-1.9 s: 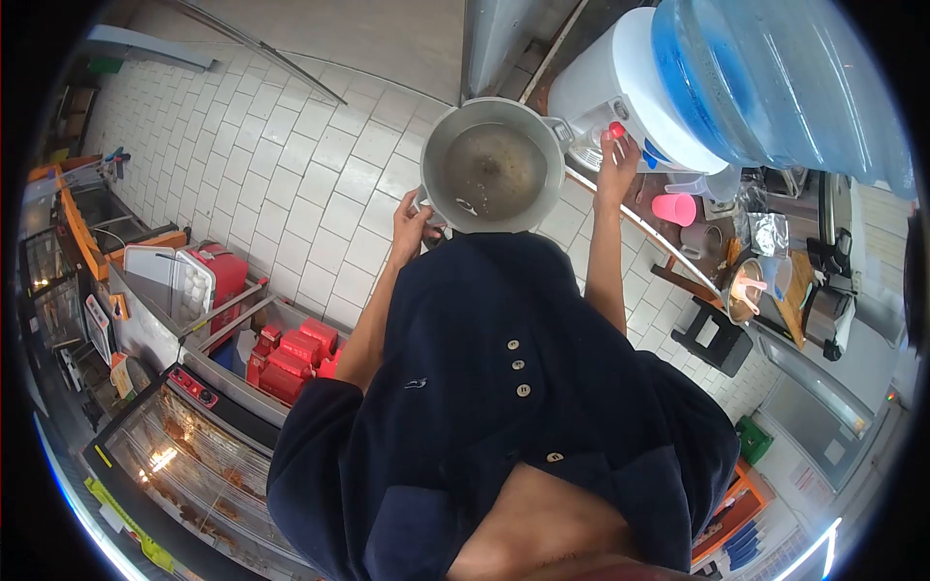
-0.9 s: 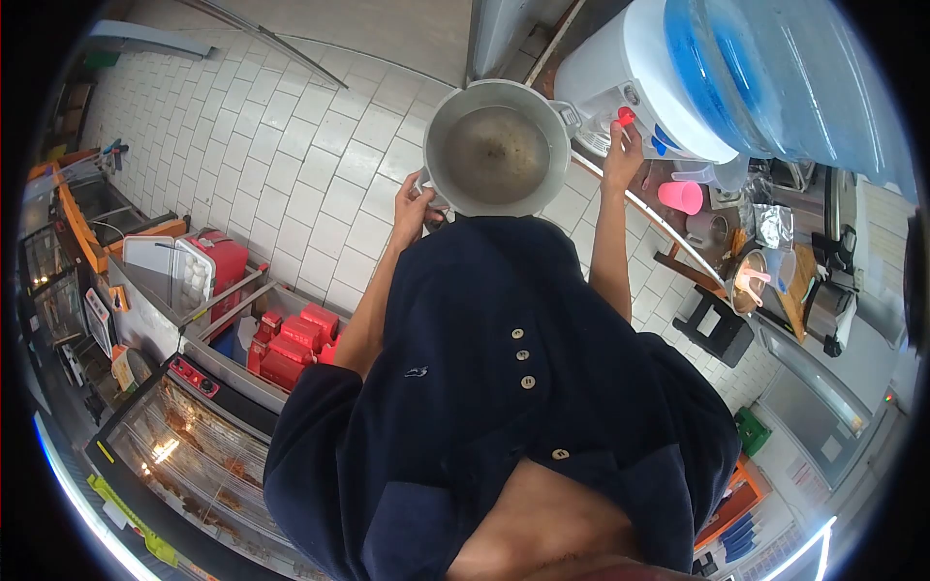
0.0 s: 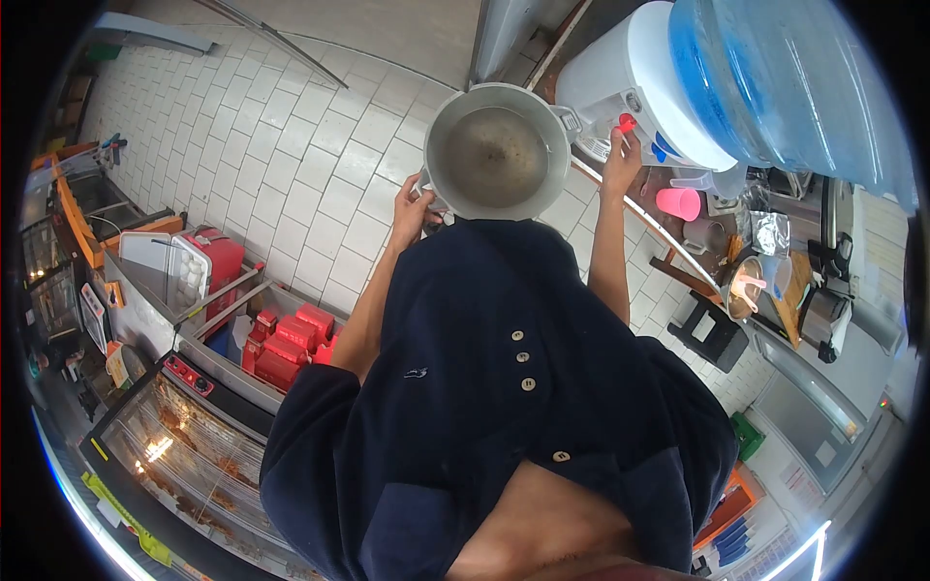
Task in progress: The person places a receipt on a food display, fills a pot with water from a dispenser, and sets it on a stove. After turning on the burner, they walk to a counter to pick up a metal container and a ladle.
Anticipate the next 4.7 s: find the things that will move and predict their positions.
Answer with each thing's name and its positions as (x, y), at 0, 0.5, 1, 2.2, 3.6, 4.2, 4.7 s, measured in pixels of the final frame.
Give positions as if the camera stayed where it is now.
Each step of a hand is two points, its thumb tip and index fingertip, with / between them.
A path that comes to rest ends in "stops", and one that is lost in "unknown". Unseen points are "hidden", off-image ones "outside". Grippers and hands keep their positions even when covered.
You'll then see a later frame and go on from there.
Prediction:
clear plastic cup: (596, 134) (596, 134) (596, 134) (560, 155) (595, 132) stops
right hand: (618, 131)/(628, 128) (618, 131)/(627, 127) (609, 134)/(630, 129) (559, 172)/(566, 143) (620, 125)/(632, 121) (617, 131)/(634, 126) (620, 134)/(636, 128)

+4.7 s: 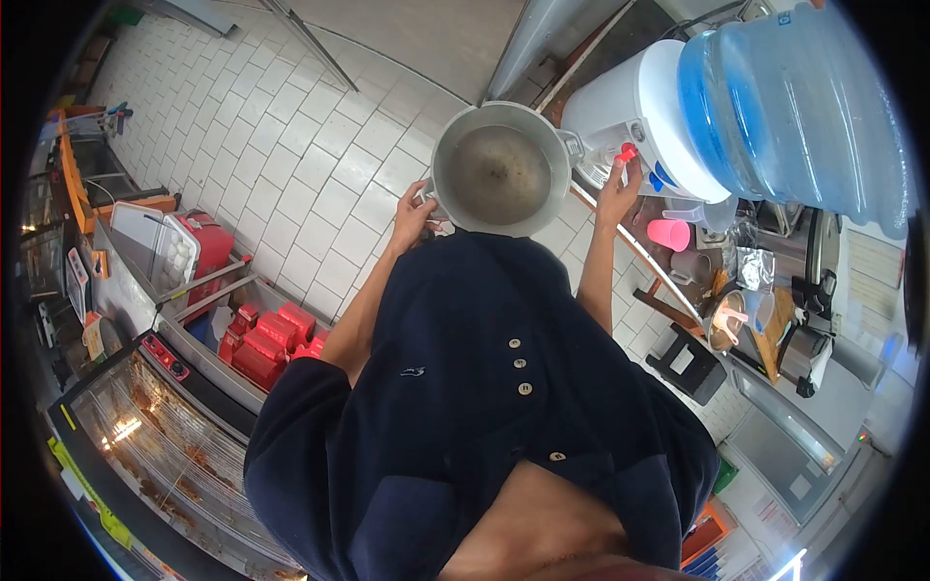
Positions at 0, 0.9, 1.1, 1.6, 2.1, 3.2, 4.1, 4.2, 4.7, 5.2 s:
clear plastic cup: (597, 158) (597, 158) (597, 158) (597, 158) (597, 158) (560, 176) (606, 161) (599, 158) stops
right hand: (621, 161)/(636, 158) (621, 160)/(632, 154) (621, 161)/(631, 154) (622, 160)/(630, 154) (608, 163)/(625, 158) (566, 194)/(564, 166) (598, 156)/(629, 157) (612, 153)/(635, 157) (616, 158)/(632, 158) (617, 155)/(627, 155)

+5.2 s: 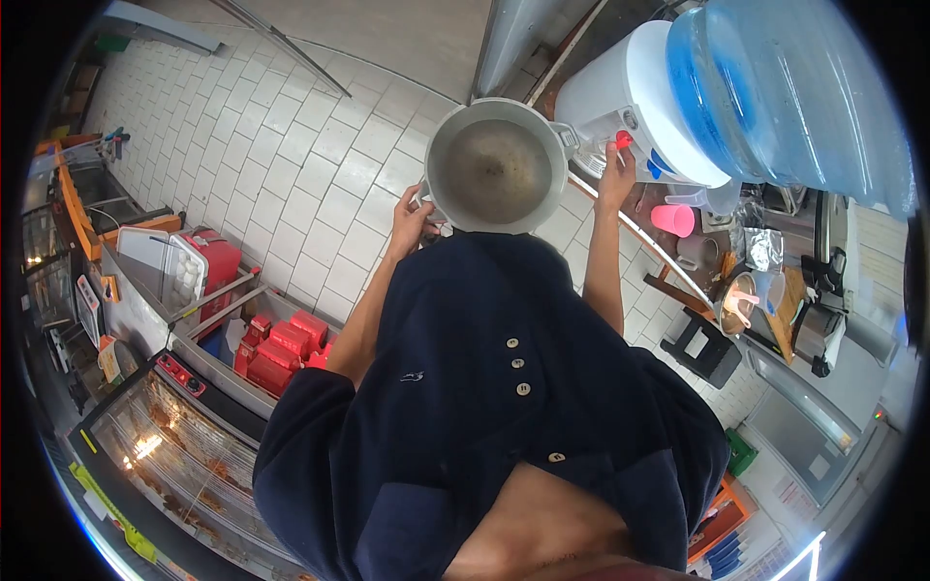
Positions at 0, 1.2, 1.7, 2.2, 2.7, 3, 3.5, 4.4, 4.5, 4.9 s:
clear plastic cup: (593, 148) (593, 148) (593, 148) (593, 148) (593, 148) (594, 152) (551, 172) (626, 200) (644, 209) (658, 199)
right hand: (612, 144)/(623, 143) (613, 145)/(619, 144) (613, 145)/(620, 142) (613, 145)/(621, 141) (591, 144)/(616, 137) (583, 154)/(604, 143) (547, 186)/(555, 164) (617, 191)/(638, 190) (637, 198)/(654, 202) (654, 188)/(671, 198)

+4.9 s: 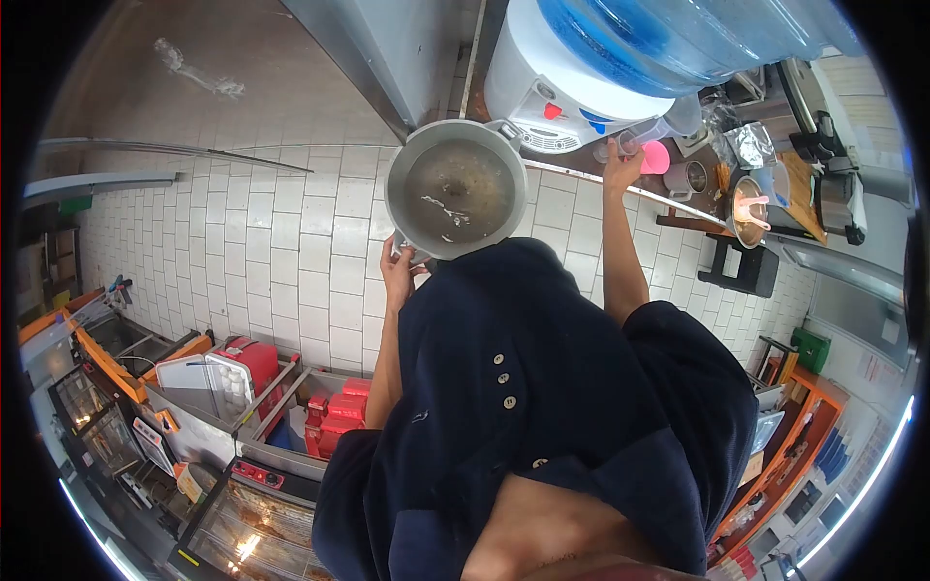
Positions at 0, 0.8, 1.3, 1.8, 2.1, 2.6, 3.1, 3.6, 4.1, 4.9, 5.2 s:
two-handled metal pot: (456, 189) (454, 190) (446, 204) (369, 262) (292, 292) (182, 302) (124, 298) (89, 290) (69, 277) (55, 266) (51, 266)
left hand: (413, 247)/(406, 233) (412, 249)/(403, 233) (406, 265)/(397, 247) (341, 329)/(332, 309) (281, 351)/(274, 334) (189, 354)/(187, 344) (130, 337)/(130, 332) (93, 319)/(94, 315) (73, 301)/(74, 297) (57, 284)/(58, 282) (53, 282)/(54, 281)
right hand: (611, 140)/(633, 141) (516, 128)/(512, 128) (510, 139)/(506, 141) (421, 173)/(421, 176) (313, 202)/(317, 202) (168, 230)/(175, 228) (112, 246)/(116, 245) (81, 250)/(84, 250) (63, 248)/(66, 247) (51, 244)/(52, 244) (47, 246)/(49, 246)

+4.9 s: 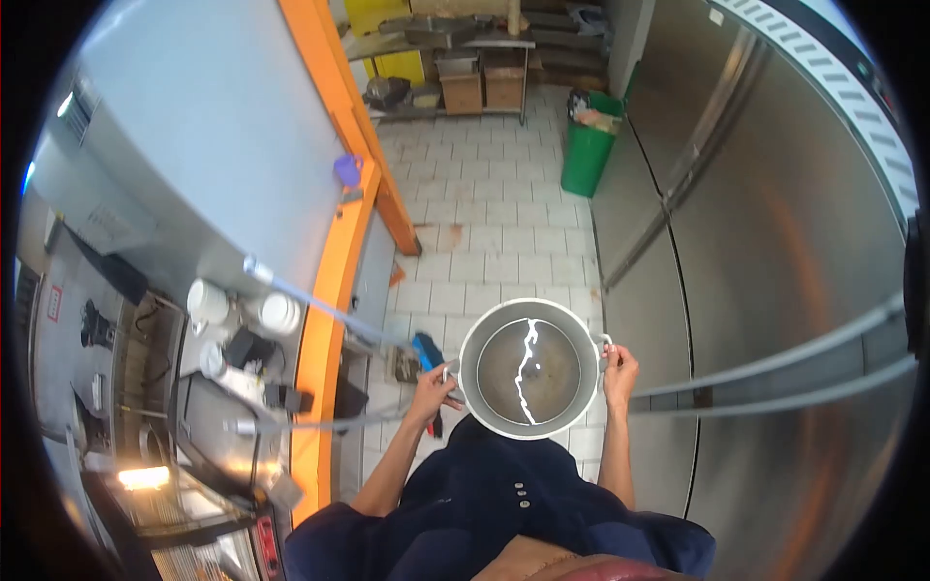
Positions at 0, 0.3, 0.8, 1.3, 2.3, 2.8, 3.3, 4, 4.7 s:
two-handled metal pot: (529, 367) (512, 215) (464, 98) (402, 74) (263, 101) (215, 133) (176, 172) (141, 225) (135, 240)
left hand: (458, 379)/(462, 362) (456, 230)/(457, 222) (426, 112)/(427, 111) (381, 87)/(381, 89) (256, 114)/(254, 117) (208, 143)/(208, 146) (174, 180)/(174, 184) (137, 237)/(138, 240) (130, 253)/(131, 256)
right hand: (616, 344)/(610, 344) (580, 193)/(577, 199) (506, 78)/(505, 84) (425, 55)/(425, 59) (270, 85)/(270, 88) (219, 119)/(220, 121) (177, 161)/(178, 163) (141, 211)/(143, 213) (140, 223)/(140, 224)

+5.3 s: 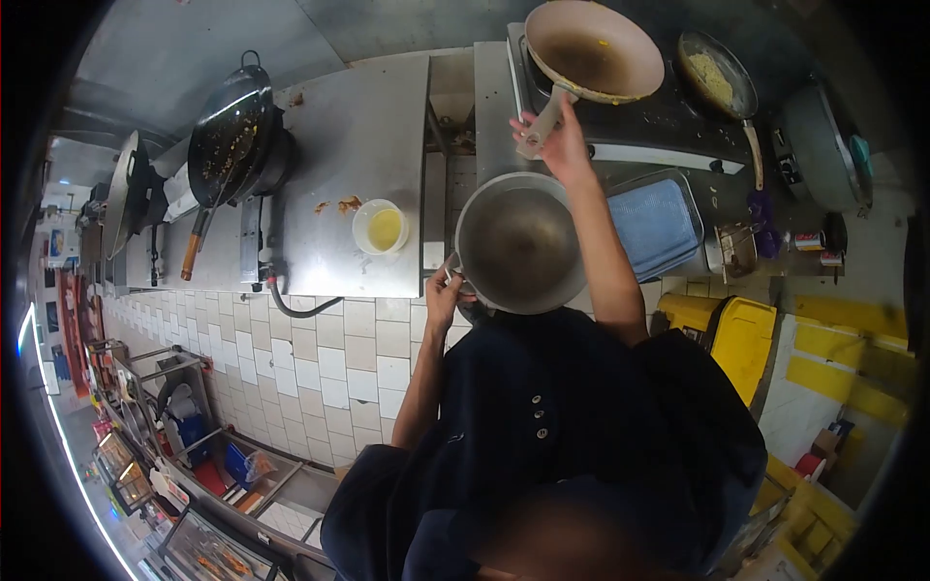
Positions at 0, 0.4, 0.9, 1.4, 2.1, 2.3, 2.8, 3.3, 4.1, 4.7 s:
beige frying pan: (593, 52) (573, 46) (436, 59) (381, 105) stops
right hand: (564, 102)/(545, 108) (537, 106)/(537, 116) (442, 134)/(451, 142) (397, 173)/(403, 178) (595, 156)/(589, 152) (591, 151)/(592, 150) (583, 152)/(579, 161) (593, 161)/(600, 176) (591, 155)/(591, 151) (600, 211)/(598, 219)

